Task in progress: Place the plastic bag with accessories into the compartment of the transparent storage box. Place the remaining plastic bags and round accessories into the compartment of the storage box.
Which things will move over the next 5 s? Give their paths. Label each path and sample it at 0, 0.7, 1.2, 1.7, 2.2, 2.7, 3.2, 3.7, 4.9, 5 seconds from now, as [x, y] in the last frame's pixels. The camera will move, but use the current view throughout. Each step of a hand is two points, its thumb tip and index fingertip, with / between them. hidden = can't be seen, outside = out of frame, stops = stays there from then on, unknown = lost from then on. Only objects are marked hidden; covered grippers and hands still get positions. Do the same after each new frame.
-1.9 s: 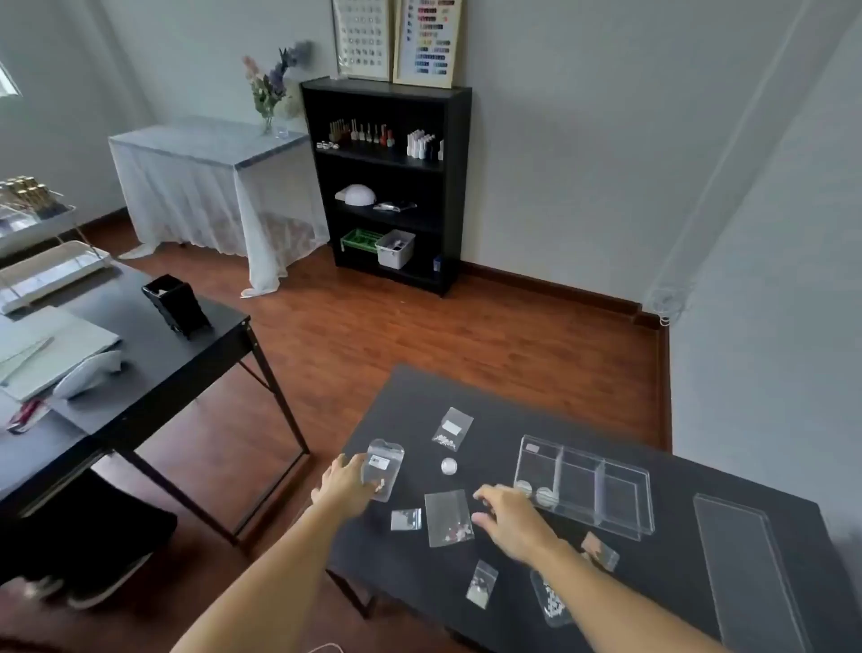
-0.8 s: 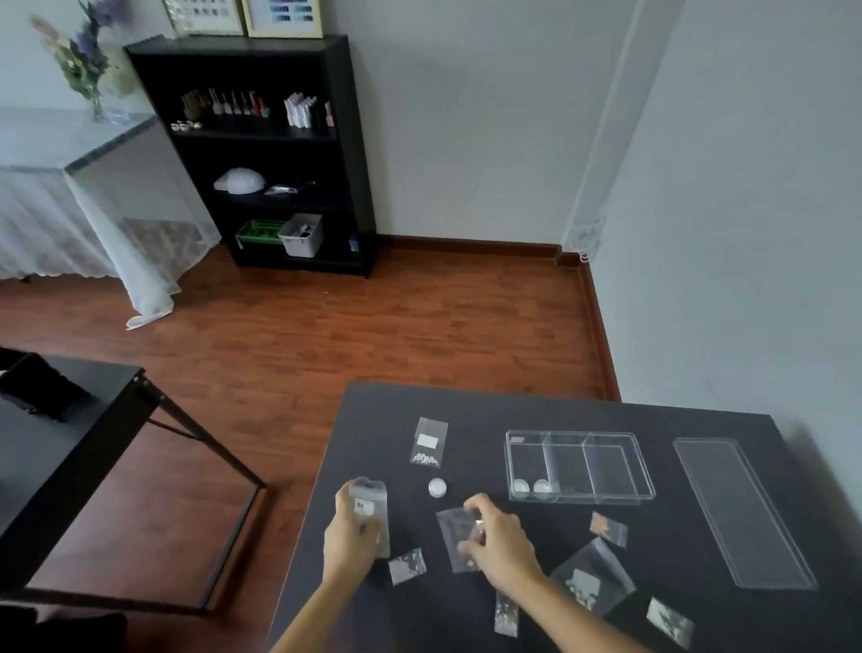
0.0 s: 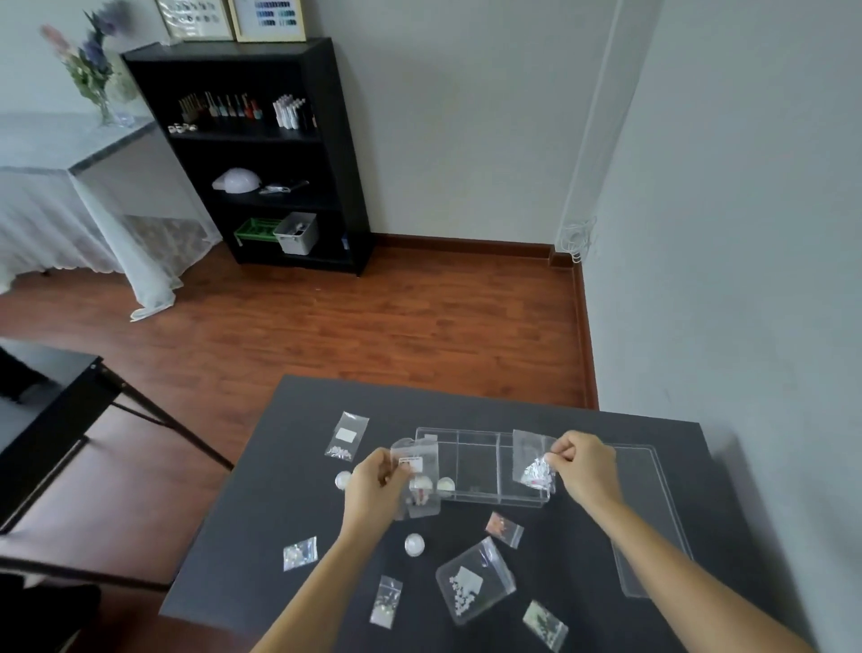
clear labeled pouch with colored charms: [418, 478] [501, 457] [524, 463] [522, 467] [510, 460] [510, 460] [510, 460] [510, 460] hidden hidden
narrow bag with white label and silver beads: [346, 436] [346, 436] [346, 436] [346, 436] [346, 436] [346, 436] [356, 433] [354, 410] [508, 463] [513, 463]
clear zip pouch with white beads: [474, 580] [474, 580] [474, 580] [474, 580] [474, 580] [474, 580] [468, 569] [531, 472] [515, 477] hidden
left hand: [405, 468]/[399, 481] [494, 454]/[482, 452] [503, 458]/[505, 458] [497, 457]/[494, 433] [423, 448]/[417, 447] [343, 450]/[326, 423] [354, 445]/[351, 414] [333, 409]/[350, 399] [481, 461]/[494, 456] [490, 463]/[504, 458]
right hand: [550, 459]/[553, 463] [538, 466]/[533, 457] [545, 457]/[549, 441] [543, 456]/[550, 443] [532, 524]/[539, 526] [458, 603]/[487, 566] [478, 562]/[477, 559] [555, 459]/[556, 467] [521, 442]/[519, 450] [525, 443]/[523, 457]

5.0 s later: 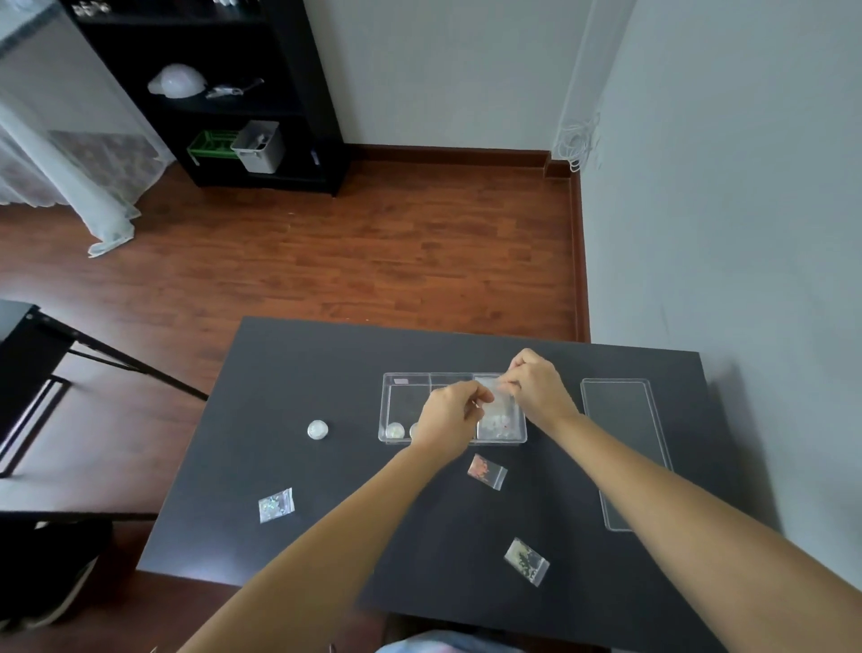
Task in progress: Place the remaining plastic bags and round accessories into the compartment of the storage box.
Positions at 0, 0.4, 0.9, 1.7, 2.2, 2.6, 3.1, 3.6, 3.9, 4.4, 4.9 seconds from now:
small bag of pale yellow charms: [367, 549] [367, 549] [367, 549] [367, 549] [367, 548] [370, 553] [414, 448] [451, 420] stops
small bag of pink charms: [488, 471] [488, 471] [488, 471] [488, 471] [486, 471] [487, 474] [510, 477] [528, 481] [522, 479] [490, 437] [455, 420]
left hand: [471, 409]/[487, 403] [489, 412]/[493, 400] [495, 416]/[496, 386] [406, 418]/[408, 408] [365, 561]/[372, 508] [364, 557]/[366, 536] [402, 440]/[402, 443] [448, 408]/[445, 406] [428, 410]/[435, 404] [391, 415]/[392, 399] [284, 507]/[280, 473]
right hand: [510, 384]/[508, 398] [521, 382]/[503, 385] [539, 375]/[511, 381] [541, 449]/[539, 446] [484, 483]/[502, 457] [490, 483]/[501, 481] [531, 481]/[519, 467] [547, 486]/[547, 482] [540, 481]/[541, 482] [501, 433]/[500, 435] [467, 412]/[460, 419]

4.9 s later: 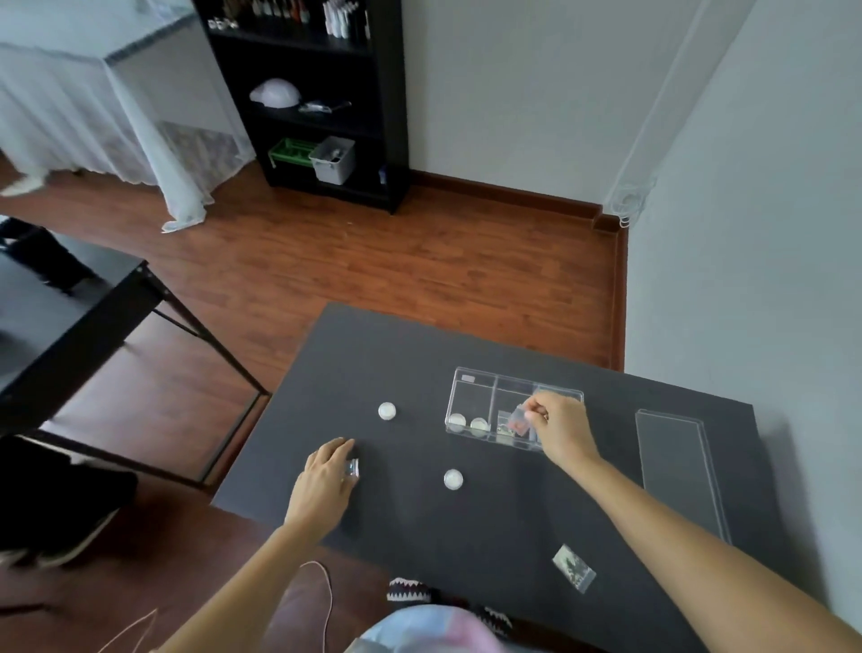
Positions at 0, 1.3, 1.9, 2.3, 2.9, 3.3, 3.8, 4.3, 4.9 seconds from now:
small bag of iridescent silver charms: [352, 470] [424, 426] [513, 417] [507, 423] [505, 424] [505, 424] [505, 424] hidden hidden
small bag of dark metallic charms: [574, 568] [574, 568] [573, 567] [573, 564] [571, 556] [569, 486] [527, 415] [510, 424] [506, 421]
small round white jar: [387, 411] [387, 411] [387, 411] [387, 411] [387, 411] [387, 415] [389, 419] [390, 424] [401, 426]
left hand: [351, 474]/[349, 443] [425, 422]/[433, 418] [506, 404]/[509, 408] [495, 406]/[507, 410] [490, 414]/[504, 412] [436, 404]/[440, 377] [388, 425]/[398, 392] [383, 424]/[391, 409] [402, 425]/[401, 419]
right hand: [533, 416]/[527, 421] [550, 433]/[540, 427] [569, 564]/[585, 540] [566, 575]/[580, 547] [580, 559]/[583, 567] [590, 480]/[570, 475] [549, 411]/[538, 404] [526, 413]/[518, 416] [458, 490]/[440, 470]

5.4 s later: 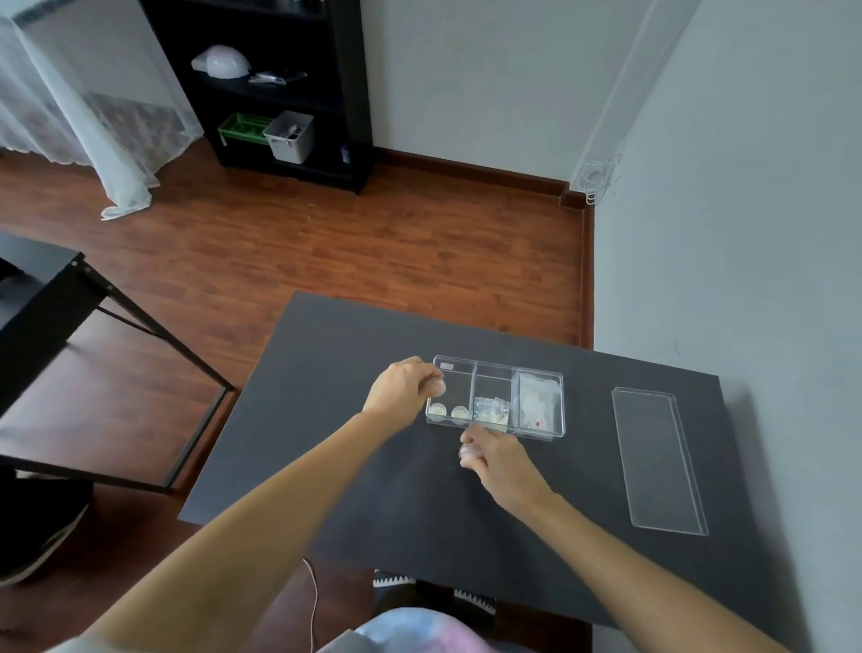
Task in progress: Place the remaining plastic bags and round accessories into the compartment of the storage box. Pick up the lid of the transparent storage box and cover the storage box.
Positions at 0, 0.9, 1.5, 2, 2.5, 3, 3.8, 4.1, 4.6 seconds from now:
small round white jar: [469, 452] [493, 433] [478, 392] [456, 396] stops
transparent rectangular box lid: [657, 459] [657, 459] [657, 459] [657, 459] [657, 459] [657, 459] [657, 459] [665, 459] [714, 452]
left hand: [436, 381]/[437, 382] [424, 388]/[435, 391] [443, 425]/[439, 350] [444, 421]/[440, 350] [446, 421]/[441, 350] [447, 419]/[444, 346] [614, 464]/[640, 438] [621, 448]/[640, 443] [670, 401]/[677, 402]
right hand: [470, 451]/[466, 443] [492, 430]/[490, 425] [481, 388]/[477, 382] [468, 390]/[461, 390] [468, 398]/[464, 399] [504, 408]/[495, 398] [623, 508]/[676, 493] [650, 515]/[686, 495] [757, 502]/[774, 477]

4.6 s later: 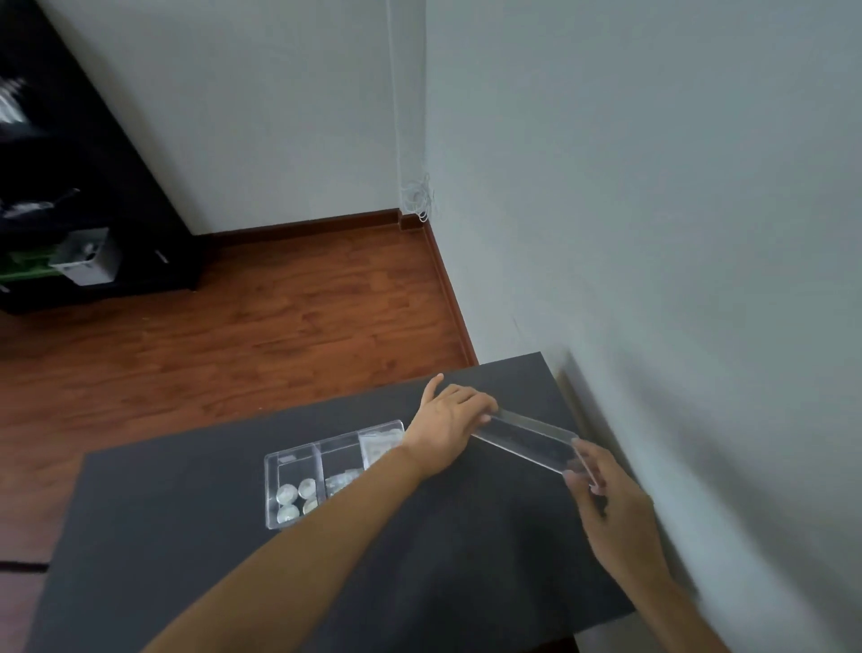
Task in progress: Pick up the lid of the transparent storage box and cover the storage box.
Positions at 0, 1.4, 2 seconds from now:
transparent rectangular box lid: [528, 440] [340, 469] [341, 461]
left hand: [479, 409]/[489, 406] [253, 485]/[273, 472] [259, 480]/[274, 463]
right hand: [564, 476]/[570, 445] [403, 449]/[411, 472] [402, 445]/[409, 461]

